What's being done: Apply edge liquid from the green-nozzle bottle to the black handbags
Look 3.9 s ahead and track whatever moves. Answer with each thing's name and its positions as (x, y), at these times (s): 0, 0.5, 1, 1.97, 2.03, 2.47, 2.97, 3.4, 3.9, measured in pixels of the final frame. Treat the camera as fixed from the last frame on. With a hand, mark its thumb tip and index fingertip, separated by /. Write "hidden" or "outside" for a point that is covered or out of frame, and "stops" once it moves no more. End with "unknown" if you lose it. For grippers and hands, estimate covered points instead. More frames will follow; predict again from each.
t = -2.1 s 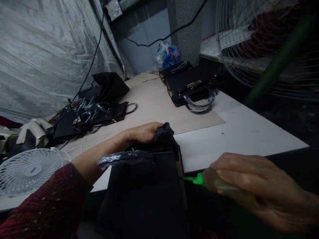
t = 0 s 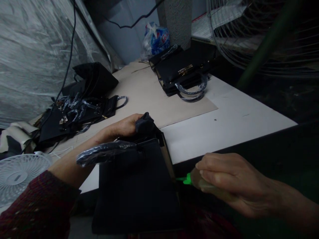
glue bottle with green nozzle: (209, 182) (265, 152) (235, 142) (194, 127) (194, 128) (194, 130) (192, 126) (195, 136) (197, 145)
black handbag with wrapped handles: (135, 179) (131, 151) (135, 137) (138, 141) (139, 142) (138, 143) (138, 144) (137, 146) (136, 147)
black cloth: (145, 124) (96, 82) (139, 114) (151, 118) (152, 119) (152, 118) (154, 120) (153, 123) (151, 125)
left hand: (149, 132)/(149, 131) (116, 94)/(116, 88) (149, 115)/(149, 108) (155, 115)/(164, 102) (155, 115)/(165, 104) (154, 117)/(166, 107) (154, 118)/(166, 105) (153, 121)/(166, 109) (153, 124)/(165, 111)
right hand: (207, 183)/(208, 196) (251, 153)/(251, 144) unknown

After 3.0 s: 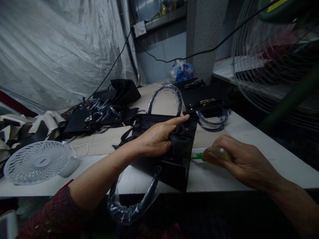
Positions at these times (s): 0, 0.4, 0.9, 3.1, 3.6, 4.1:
glue bottle with green nozzle: (215, 156) (218, 168) (220, 177) (224, 194) (222, 191) (222, 190)
black handbag with wrapped handles: (160, 159) (161, 161) (160, 162) (162, 167) (160, 172) (157, 177)
black cloth: (180, 141) (179, 143) (177, 145) (170, 168) (168, 176) (165, 185)
left hand: (181, 139)/(194, 131) (180, 142)/(193, 134) (181, 145)/(193, 136) (177, 167)/(195, 146) unknown
right hand: (213, 149)/(217, 156) (212, 161)/(215, 165) (216, 171)/(214, 172) (221, 190)/(219, 192) (221, 189)/(218, 186) (220, 185)/(219, 187)

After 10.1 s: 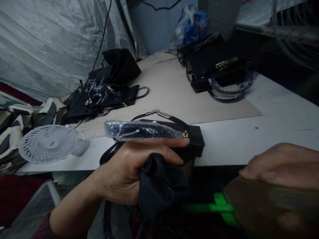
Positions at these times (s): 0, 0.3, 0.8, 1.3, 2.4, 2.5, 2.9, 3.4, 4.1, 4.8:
glue bottle with green nozzle: hidden hidden (282, 117) (218, 63) (164, 88) (161, 89) (154, 96) (155, 95) (202, 92) (203, 107)
black handbag with wrapped handles: (162, 156) (159, 160) (146, 146) (168, 128) (146, 123) (146, 124) (146, 125) (143, 119) (118, 102) (148, 132)
black cloth: (162, 188) (116, 170) (122, 117) (160, 99) hidden hidden hidden hidden hidden hidden
left hand: (177, 194)/(190, 168) (133, 164)/(153, 151) (141, 118)/(139, 126) (143, 151)/(122, 157) (171, 113)/(150, 92) (168, 112)/(150, 92) unknown

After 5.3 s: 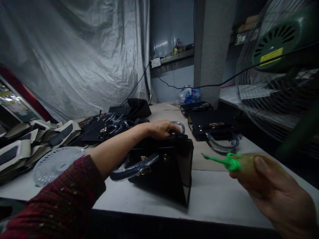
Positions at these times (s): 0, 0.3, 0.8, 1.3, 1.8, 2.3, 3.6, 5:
glue bottle with green nozzle: (252, 170) (255, 170) (259, 170) (247, 165) (227, 160) (224, 160) (229, 172) (236, 190)
black handbag with wrapped handles: (160, 167) (171, 167) (168, 172) (168, 186) (170, 189) (169, 190) (170, 192) (167, 190)
left hand: (173, 140)/(179, 143) (185, 140)/(194, 147) (188, 140)/(193, 141) (185, 155)/(189, 156) (185, 158)/(189, 158) stops

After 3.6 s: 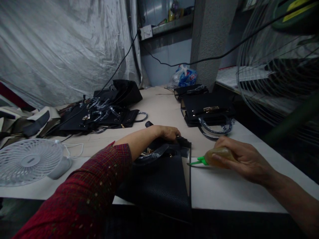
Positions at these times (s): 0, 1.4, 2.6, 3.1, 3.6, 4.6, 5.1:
glue bottle with green nozzle: (218, 158) (225, 178) (234, 201) (232, 200) (229, 195) (242, 198) (296, 214)
black handbag with wrapped handles: (159, 178) (155, 177) (153, 176) (151, 174) (150, 174) (149, 173) (148, 171)
left hand: (175, 145)/(178, 145) (175, 144)/(179, 145) (175, 144)/(179, 144) (175, 144)/(179, 144) (175, 143)/(178, 143) (175, 143)/(177, 144) (170, 135)/(171, 135)
right hand: (212, 152)/(216, 152) (222, 177)/(221, 178) (228, 194)/(226, 196) (225, 188)/(231, 195) (222, 187)/(231, 195) (226, 186)/(231, 193) (277, 199)/(274, 195)

